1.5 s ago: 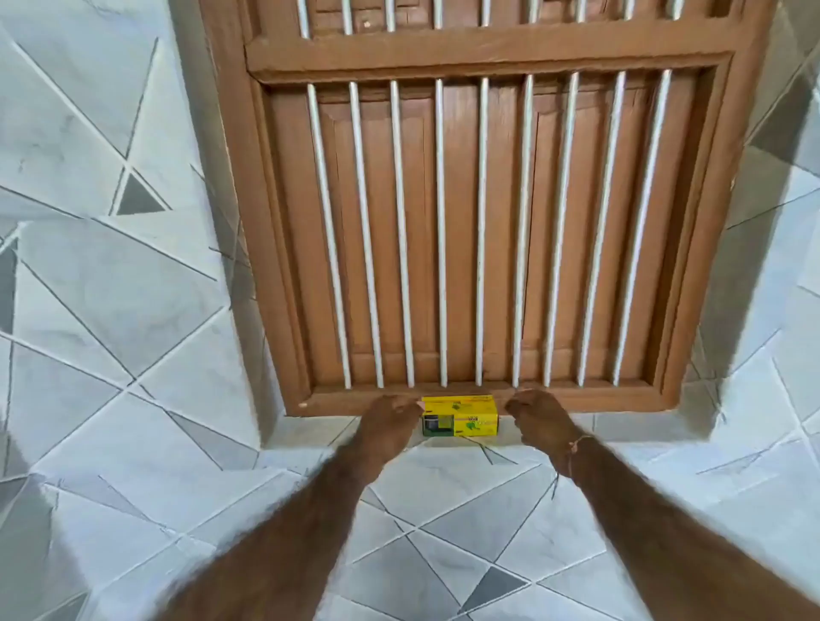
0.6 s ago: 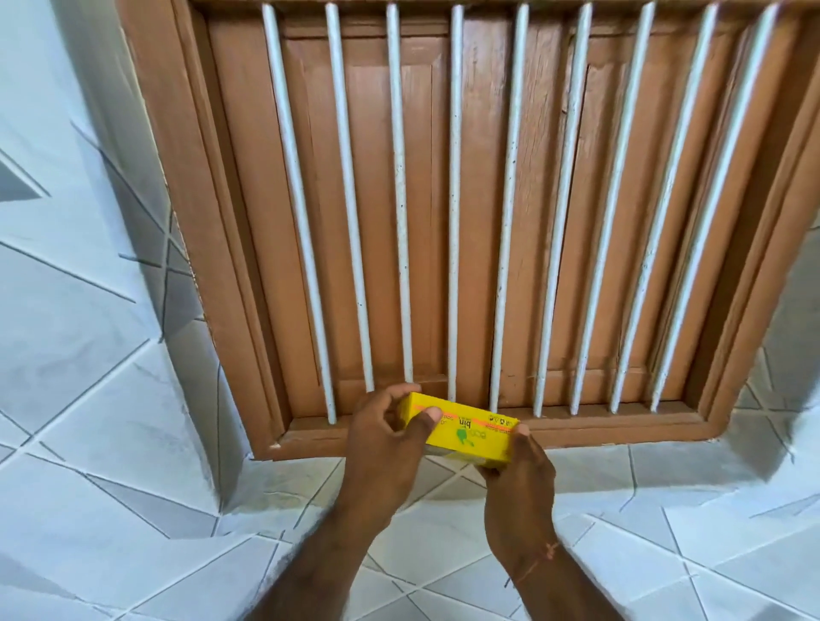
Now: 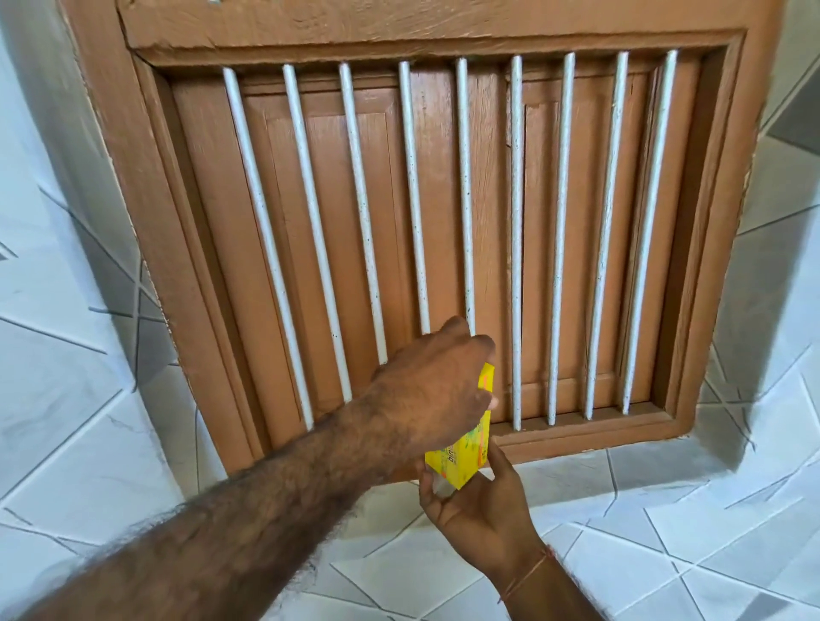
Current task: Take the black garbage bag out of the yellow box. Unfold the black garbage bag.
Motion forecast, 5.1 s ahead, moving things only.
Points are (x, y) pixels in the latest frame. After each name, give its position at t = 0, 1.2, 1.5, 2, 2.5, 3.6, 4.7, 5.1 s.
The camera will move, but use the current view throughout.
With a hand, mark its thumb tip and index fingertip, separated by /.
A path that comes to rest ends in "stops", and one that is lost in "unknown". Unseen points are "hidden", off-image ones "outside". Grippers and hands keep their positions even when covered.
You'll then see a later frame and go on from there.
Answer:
yellow cardboard box: (466, 442) (403, 487) (392, 493) stops
roll of black garbage bags: hidden (496, 447) (437, 465) (445, 531) outside outside outside outside
black garbage bag: hidden hidden hidden hidden (486, 559) outside outside outside
left hand: (496, 385)/(491, 354) (369, 453)/(358, 450) (433, 451)/(431, 439) (420, 503)/(418, 471) (416, 523)/(407, 492) outside (313, 605)/(312, 618) outside
right hand: (475, 435)/(436, 434) (523, 456)/(514, 447) (458, 477)/(441, 468) (437, 540)/(426, 522) (604, 576)/(539, 529) outside outside outside/(492, 589)

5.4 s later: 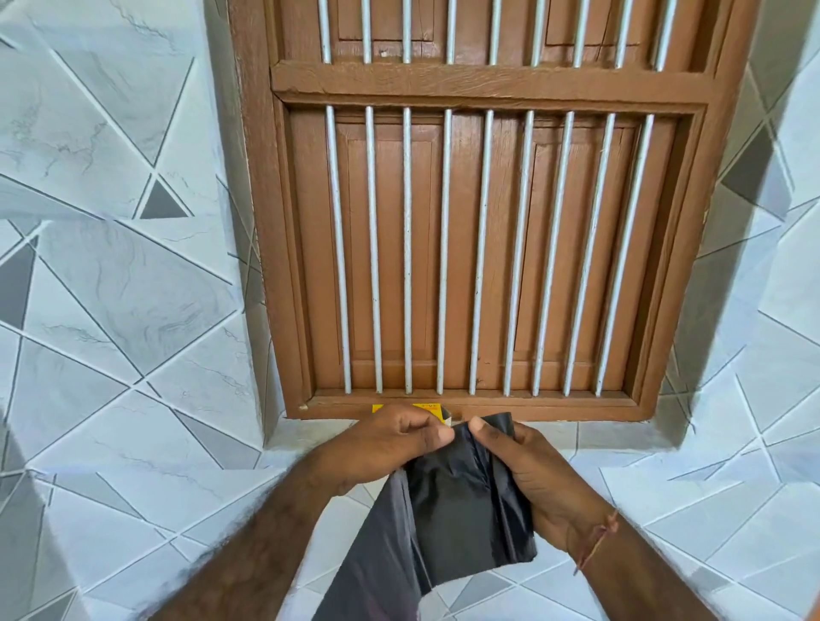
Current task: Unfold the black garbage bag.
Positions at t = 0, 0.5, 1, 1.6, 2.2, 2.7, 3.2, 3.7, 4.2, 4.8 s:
yellow cardboard box: (413, 411) (413, 411) (413, 411) (409, 416) (429, 400) (407, 381) (410, 371) (415, 373) (418, 373) (443, 417)
roll of black garbage bags: (512, 489) (485, 477) (510, 481) (515, 421) (476, 366) (420, 369) hidden hidden hidden hidden
black garbage bag: (404, 531) (433, 527) (337, 567) (406, 460) (423, 442) (403, 394) (407, 385) (416, 384) (398, 422) (373, 429)
left hand: (457, 428)/(442, 455) (446, 432)/(436, 462) (375, 481)/(373, 457) (441, 417)/(445, 406) (448, 411)/(444, 372) (426, 397)/(428, 355) (429, 390)/(427, 357) (438, 391)/(428, 351) (440, 380)/(434, 346) (392, 366)/(394, 361)
right hand: (470, 422)/(456, 430) (453, 419)/(434, 434) (516, 444)/(511, 446) (521, 415)/(518, 395) (470, 363)/(495, 341) (422, 369)/(417, 353) (413, 379)/(423, 365) (441, 365)/(437, 365) (425, 376)/(424, 369) (477, 406)/(479, 407)

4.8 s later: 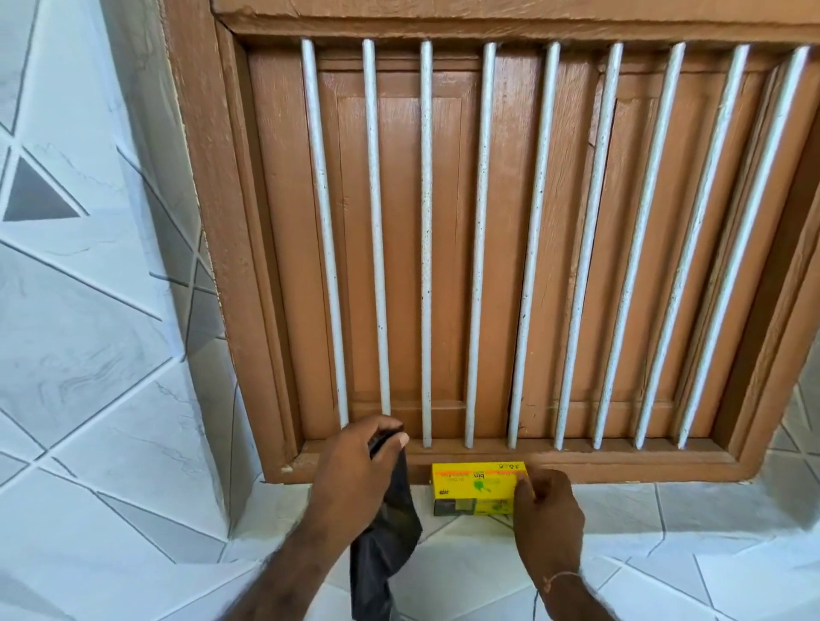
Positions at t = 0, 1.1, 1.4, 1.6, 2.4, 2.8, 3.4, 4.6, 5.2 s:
black garbage bag: (383, 538) (310, 612) outside outside hidden hidden hidden hidden hidden
left hand: (408, 433)/(410, 423) (181, 283)/(178, 266) outside outside unknown
right hand: (525, 475)/(528, 476) outside outside outside unknown

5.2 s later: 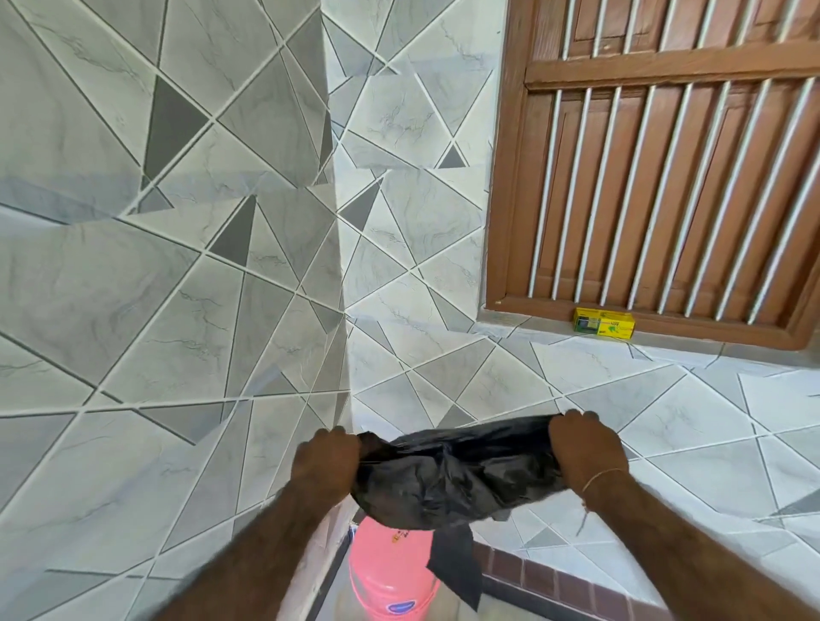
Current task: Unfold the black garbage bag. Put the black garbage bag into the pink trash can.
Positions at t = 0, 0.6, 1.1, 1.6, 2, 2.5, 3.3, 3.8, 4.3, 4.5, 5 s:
black garbage bag: (451, 484) (453, 451) (459, 371) (459, 521) (456, 428) (469, 561) (455, 562) (391, 447) (376, 426) (364, 424) (362, 478)
left hand: (352, 453)/(354, 444) (347, 411)/(342, 415) (349, 340)/(347, 324) (350, 498)/(348, 481) (357, 461)/(356, 453) (370, 522)/(361, 505) (350, 545)/(343, 541) (310, 436)/(309, 428) (307, 445)/(300, 423) (310, 432)/(307, 415) (298, 470)/(296, 467)
right hand: (562, 440)/(555, 428) (599, 437)/(582, 426) (577, 343)/(598, 361) (567, 499)/(580, 494) (557, 479)/(562, 474) (571, 516)/(580, 509) (544, 537)/(540, 529) (470, 423)/(476, 417) (445, 425)/(451, 420) (425, 419)/(420, 418) (422, 442)/(424, 440)

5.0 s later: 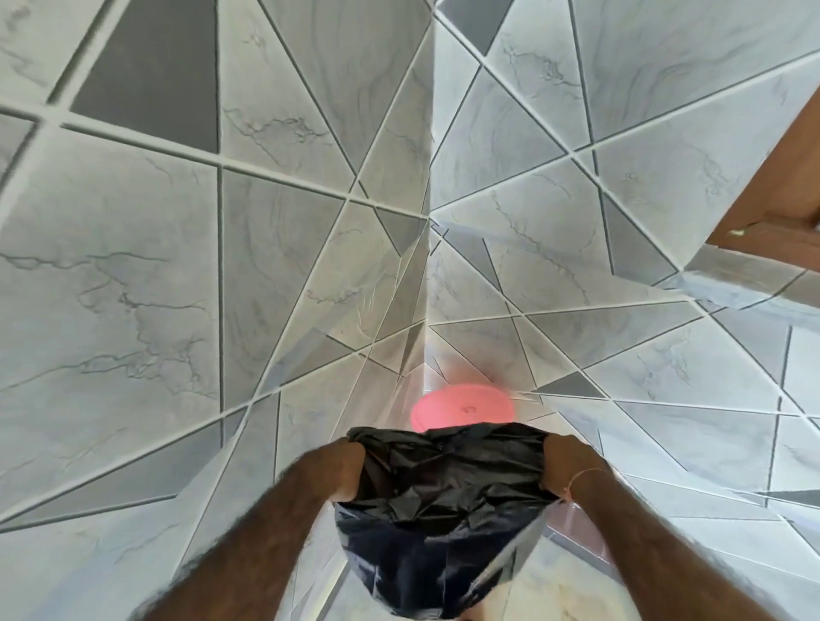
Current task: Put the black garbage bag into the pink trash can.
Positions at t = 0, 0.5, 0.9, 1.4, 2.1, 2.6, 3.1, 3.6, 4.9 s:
black garbage bag: (445, 512) (477, 474) (479, 466) (485, 457) (475, 497) (463, 525) (471, 549) (465, 506) (461, 501)
left hand: (351, 483)/(350, 466) (398, 461)/(400, 438) (431, 481)/(425, 444) (451, 481)/(441, 439) (437, 518)/(437, 479) (421, 553)/(419, 534) (416, 576)/(405, 542) (414, 506)/(412, 488) (411, 474)/(413, 481)
right hand: (545, 474)/(544, 458) (565, 483)/(567, 464) (534, 476)/(532, 451) (520, 471)/(530, 448) (510, 508)/(518, 497) (499, 530)/(506, 502) (532, 555)/(532, 532) (515, 493)/(520, 474) (501, 461)/(507, 476)

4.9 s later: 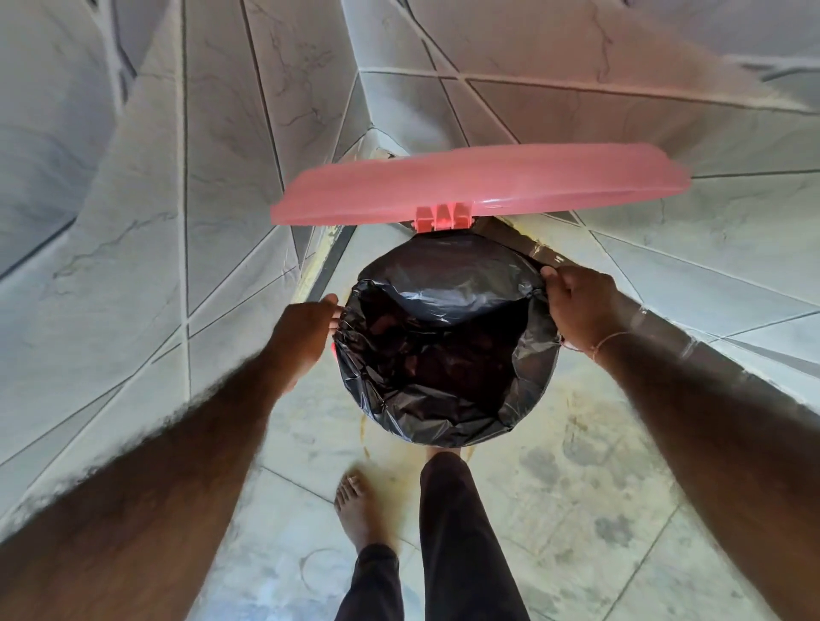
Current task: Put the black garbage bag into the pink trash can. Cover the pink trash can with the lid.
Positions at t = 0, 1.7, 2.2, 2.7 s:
pink trash can lid: (478, 183) (478, 183) (458, 250) (442, 354)
right hand: (547, 268)/(551, 297) (587, 323)/(581, 325) (634, 207)/(619, 217) (502, 371)/(527, 320)

